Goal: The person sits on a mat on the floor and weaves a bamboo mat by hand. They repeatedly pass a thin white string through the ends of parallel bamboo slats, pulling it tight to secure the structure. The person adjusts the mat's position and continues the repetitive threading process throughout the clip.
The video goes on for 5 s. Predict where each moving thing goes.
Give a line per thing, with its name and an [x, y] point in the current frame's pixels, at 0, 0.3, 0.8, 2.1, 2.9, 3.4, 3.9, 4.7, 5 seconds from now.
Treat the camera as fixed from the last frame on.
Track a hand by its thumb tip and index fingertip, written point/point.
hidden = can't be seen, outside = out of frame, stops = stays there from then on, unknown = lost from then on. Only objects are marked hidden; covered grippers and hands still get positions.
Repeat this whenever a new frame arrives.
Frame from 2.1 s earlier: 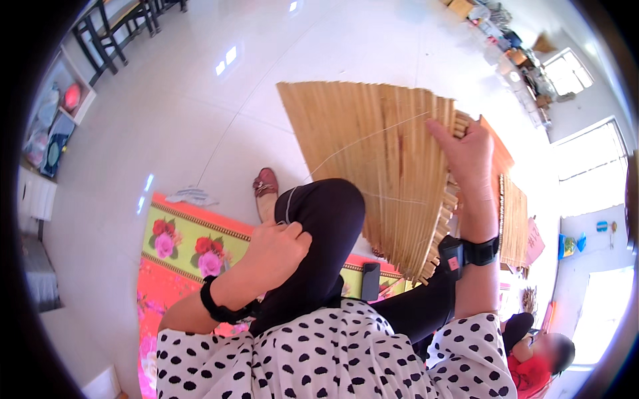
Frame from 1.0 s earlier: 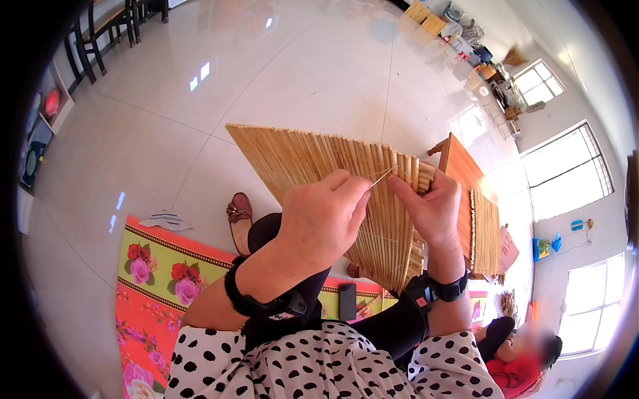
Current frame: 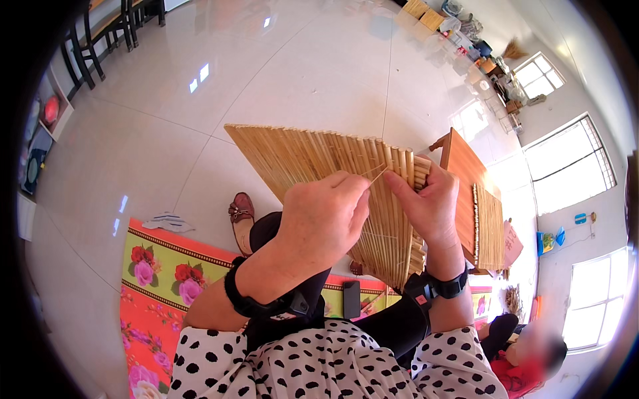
bamboo slat mat: [367, 195] [368, 196] [368, 197] [321, 242] [326, 252] [323, 249] [328, 216] [327, 206] [341, 202]
needle with white string: [377, 177] [376, 177] [376, 178] [300, 290] hidden hidden [340, 247] [367, 231] [363, 227]
left hand: [362, 195]/[362, 188] [362, 195]/[362, 189] [362, 197]/[359, 192] [281, 298]/[289, 293] [239, 331]/[246, 322] [247, 332]/[256, 318] [312, 268]/[325, 253] [347, 250]/[364, 227] [334, 253]/[351, 234]
right hand: [387, 174]/[398, 164] [386, 174]/[398, 165] [385, 173]/[398, 165] [342, 297]/[350, 273] [337, 326]/[337, 307] [341, 325]/[341, 308] [364, 257]/[375, 228] [385, 227]/[400, 203] [399, 210]/[416, 193]

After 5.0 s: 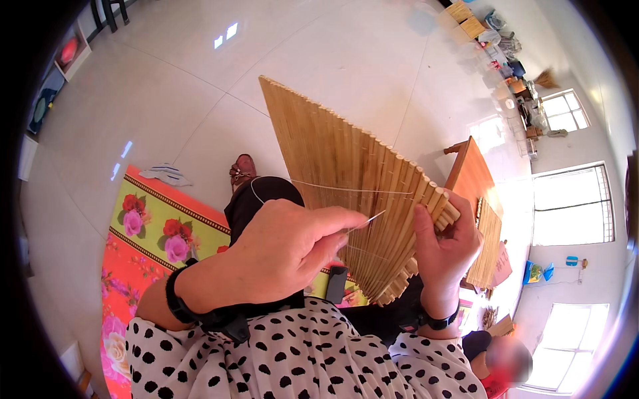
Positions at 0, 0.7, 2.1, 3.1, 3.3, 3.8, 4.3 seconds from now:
bamboo slat mat: [354, 185] [353, 181] [324, 205] [347, 209] [350, 208] [348, 204] [350, 200]
needle with white string: [375, 216] hidden [294, 265] hidden hidden hidden hidden
right hand: [413, 207]/[435, 193] [405, 211]/[428, 197] [335, 277]/[356, 250] [344, 281]/[350, 257] [347, 282]/[353, 257] [345, 269]/[355, 243] [349, 271]/[355, 248]

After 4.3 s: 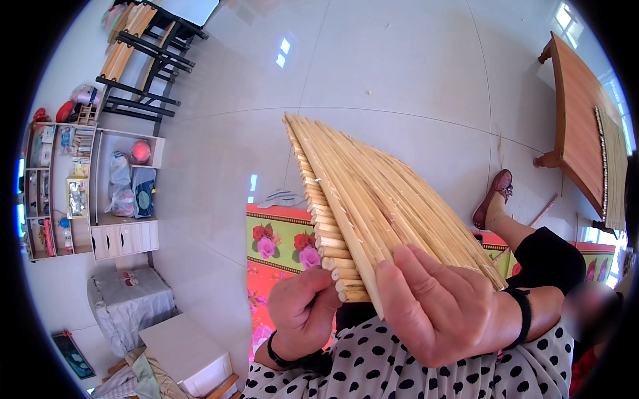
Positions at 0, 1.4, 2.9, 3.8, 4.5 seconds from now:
bamboo slat mat: [381, 204] [377, 225] [414, 204] [391, 190] [407, 199]
needle with white string: hidden hidden [411, 136] [367, 175] [418, 116]
left hand: [341, 281]/[336, 275] [320, 301]/[312, 296] [398, 140]/[386, 138] [363, 200]/[347, 202] [403, 156]/[390, 169]
right hand: [393, 288]/[391, 265] [357, 327]/[354, 300] [440, 151]/[462, 138] [396, 143]/[427, 138] [420, 153]/[449, 145]

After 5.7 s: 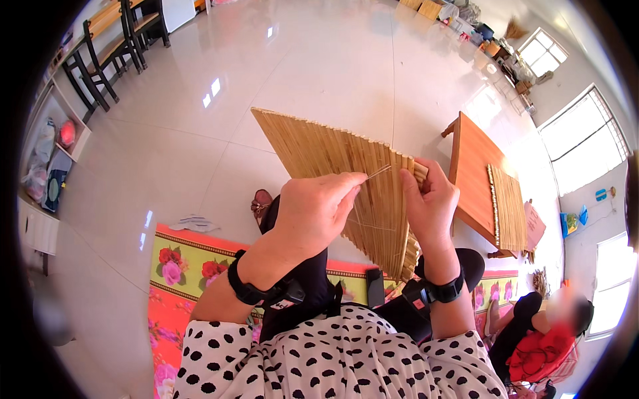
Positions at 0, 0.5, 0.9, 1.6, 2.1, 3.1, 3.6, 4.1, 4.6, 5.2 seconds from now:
bamboo slat mat: [359, 185] [363, 179] [361, 177] [359, 177] [359, 179] [350, 187] [347, 188] [345, 198] [350, 198] [355, 196]
needle with white string: [377, 173] [386, 176] [388, 176] [385, 179] [384, 179] [368, 197] [361, 223] [322, 246] hidden hidden
left hand: [352, 186]/[362, 176] [366, 190]/[373, 180] [368, 191]/[375, 181] [365, 193]/[372, 183] [363, 195]/[371, 184] [348, 211]/[355, 202] [340, 234]/[349, 227] [305, 258]/[317, 246] [289, 261]/[291, 255] [280, 264]/[287, 263]
right hand: [404, 170]/[412, 162] [411, 175]/[419, 168] [409, 174]/[417, 167] [407, 176]/[416, 168] [405, 178]/[415, 169] [387, 200]/[400, 188] [377, 230]/[390, 212] [356, 254]/[368, 229] [353, 260]/[356, 234] [356, 260]/[357, 241]

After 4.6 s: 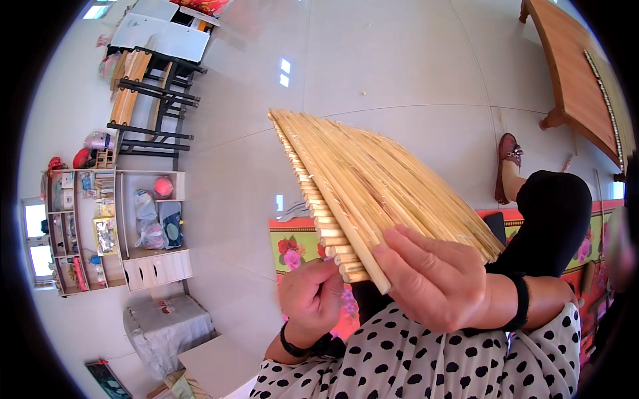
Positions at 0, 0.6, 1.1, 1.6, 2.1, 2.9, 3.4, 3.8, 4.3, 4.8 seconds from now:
bamboo slat mat: [379, 190] [383, 186] [389, 181] [389, 182] [382, 190] [401, 183] [362, 153] [407, 122] [452, 95] [482, 106]
needle with white string: hidden hidden hidden hidden hidden [368, 226] [386, 113] [429, 56] hidden hidden
left hand: [340, 269]/[335, 266] [326, 276]/[327, 279] [334, 271]/[332, 273] [328, 276]/[325, 273] [327, 271]/[326, 272] [342, 258]/[319, 259] [281, 173]/[259, 145] [364, 113]/[334, 73] [424, 100]/[410, 86] [472, 146]/[468, 106]
right hand: [397, 273]/[386, 248] [391, 281]/[377, 267] [392, 281]/[378, 268] [393, 287]/[374, 271] [397, 286]/[375, 253] [393, 280]/[380, 249] [405, 176]/[395, 146] [457, 68]/[444, 40] [505, 51]/[494, 22] [529, 83]/[528, 52]

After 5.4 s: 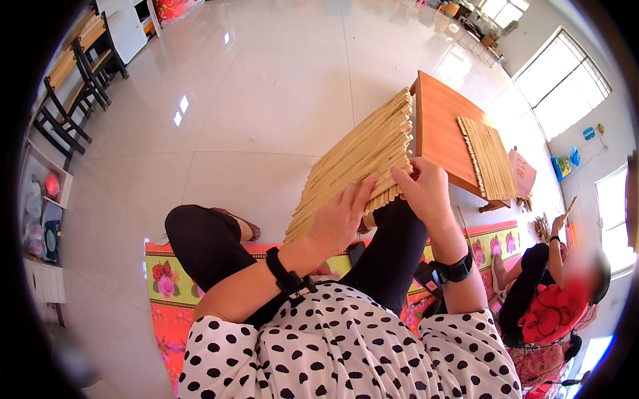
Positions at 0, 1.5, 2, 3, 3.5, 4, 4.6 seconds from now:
bamboo slat mat: [354, 168] [331, 135] [326, 157] [360, 151] [356, 148] [324, 153] [335, 147]
striped white cloth: hidden [174, 238] [174, 238] [174, 238] [171, 238] [181, 187] [351, 168]
left hand: [361, 214]/[368, 177] [322, 164]/[325, 163] [241, 132]/[241, 120] [194, 248]/[192, 245] [191, 240]/[190, 240] [175, 193]/[177, 192] [320, 225]/[313, 214]
right hand: [394, 170]/[402, 169] [354, 147]/[362, 139] [349, 137]/[361, 130] [451, 150]/[449, 133] [445, 153]/[449, 135] [368, 170]/[372, 149] [325, 188]/[339, 169]

